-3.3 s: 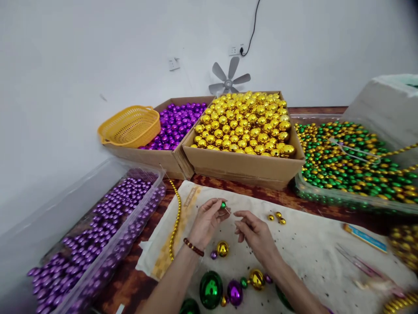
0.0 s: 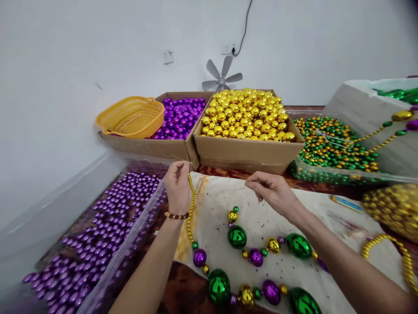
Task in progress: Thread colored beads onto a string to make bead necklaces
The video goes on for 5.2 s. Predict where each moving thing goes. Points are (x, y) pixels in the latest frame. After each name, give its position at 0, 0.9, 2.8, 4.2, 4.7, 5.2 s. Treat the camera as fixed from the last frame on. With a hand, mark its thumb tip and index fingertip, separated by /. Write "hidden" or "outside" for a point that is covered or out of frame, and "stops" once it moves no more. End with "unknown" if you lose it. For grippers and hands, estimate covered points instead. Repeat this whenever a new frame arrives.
small green bead: (236, 209) (230, 213) (219, 212) hidden (237, 207) (234, 216)
green, gold and purple bead necklace: (261, 266) (265, 281) (268, 273) (280, 273) (289, 271) (297, 270)
pink thread snips: (344, 223) (344, 223) (344, 223) (344, 223) (344, 223) (339, 215)
left hand: (188, 165)/(190, 165) (213, 197)/(216, 198) (187, 144)/(184, 143) (245, 188)/(245, 189) (242, 197)/(242, 202) (235, 208)/(235, 210)
right hand: (248, 183)/(248, 189) (229, 178)/(229, 185) (210, 193)/(211, 197) (246, 188)/(245, 192) (264, 181)/(264, 184) (350, 218)/(344, 214)

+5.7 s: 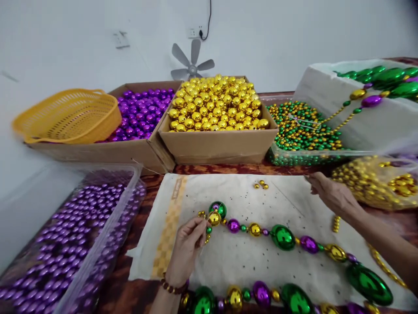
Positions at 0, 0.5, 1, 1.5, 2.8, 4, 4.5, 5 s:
small green bead: (207, 239) (208, 235) (207, 235) (207, 235) (188, 224) (184, 225) (189, 223) (183, 217)
green, gold and purple bead necklace: (274, 262) (260, 254) (257, 246) (258, 255) (236, 266) (236, 276) (235, 277) (232, 282)
pink thread snips: (268, 194) (217, 193) (206, 203) (233, 182) hidden (268, 193) stops
left hand: (207, 224)/(210, 229) (206, 228)/(210, 236) (206, 227)/(209, 236) (204, 226)/(208, 233) (186, 217)/(191, 220) (179, 218)/(183, 216) (181, 214)/(184, 215) (181, 215)/(182, 213)

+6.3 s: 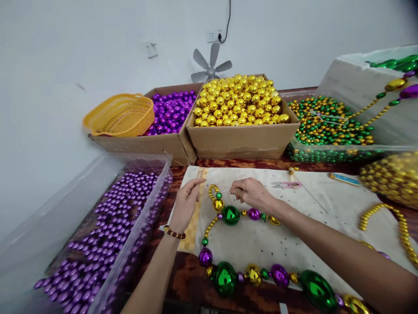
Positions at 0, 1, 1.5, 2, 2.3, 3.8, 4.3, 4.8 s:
small green bead: (219, 196) (221, 198) (245, 132) hidden hidden hidden hidden hidden
green, gold and purple bead necklace: (261, 244) (267, 250) (291, 248) (355, 230) hidden hidden hidden hidden
left hand: (202, 187)/(206, 181) (212, 180)/(212, 188) (201, 109)/(224, 109) unknown
right hand: (233, 192)/(235, 199) (233, 187)/(231, 193) (277, 69)/(261, 93) unknown

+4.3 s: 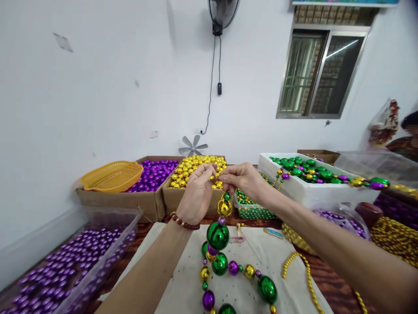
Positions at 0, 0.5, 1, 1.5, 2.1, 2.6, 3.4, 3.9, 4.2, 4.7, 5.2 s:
small green bead: (227, 197) (225, 183) (250, 167) (250, 122) (263, 105) (252, 109) (236, 115) (244, 181) (237, 200) (216, 212) (219, 231)
green, gold and purple bead necklace: (225, 262) (224, 230) (242, 227) (255, 205) (262, 199) (259, 191) (231, 197) (251, 235) (242, 247) (231, 257) (230, 271)
left hand: (215, 166)/(216, 173) (228, 175)/(236, 184) (257, 174)/(258, 170) (247, 109)/(261, 132) (263, 95)/(272, 99) (258, 30)/(254, 36) (247, 116)/(242, 111) (248, 174)/(248, 175) (242, 195)/(242, 193) (219, 206)/(218, 211) (224, 221)/(222, 225)
right hand: (217, 177)/(220, 185) (208, 162)/(212, 172) (235, 154)/(242, 162) (238, 101)/(247, 108) (242, 82)/(248, 89) outside (228, 98)/(230, 104) (233, 165)/(236, 171) (230, 184)/(232, 191) (225, 196)/(223, 198) (229, 240)/(219, 238)

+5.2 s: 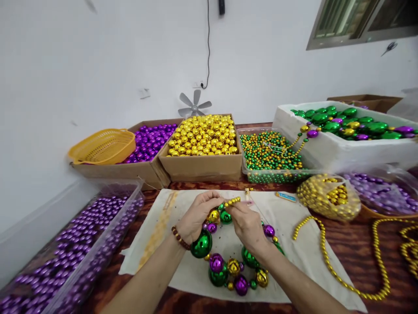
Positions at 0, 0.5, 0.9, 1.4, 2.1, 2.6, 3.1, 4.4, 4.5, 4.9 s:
small green bead: (221, 208) hidden hidden hidden (198, 238) (198, 235) (199, 235) (195, 227) (198, 229) (197, 233)
green, gold and purple bead necklace: (234, 253) (231, 258) (227, 257) (224, 255) (224, 252) stops
left hand: (226, 200)/(224, 203) (210, 218)/(209, 222) (196, 228)/(197, 232) (196, 228)/(197, 230) (201, 222)/(200, 221) (199, 220)/(198, 224) (200, 226)/(196, 229) (191, 218)/(190, 223) (193, 218)/(192, 223) (198, 220)/(197, 223)
right hand: (233, 215)/(222, 213) (222, 237)/(215, 237) (204, 222)/(206, 235) (202, 213)/(201, 221) (205, 213)/(203, 220) (203, 222)/(203, 230) (207, 230)/(205, 237) (212, 222)/(212, 228) (213, 223)/(212, 229) (210, 213)/(209, 219)

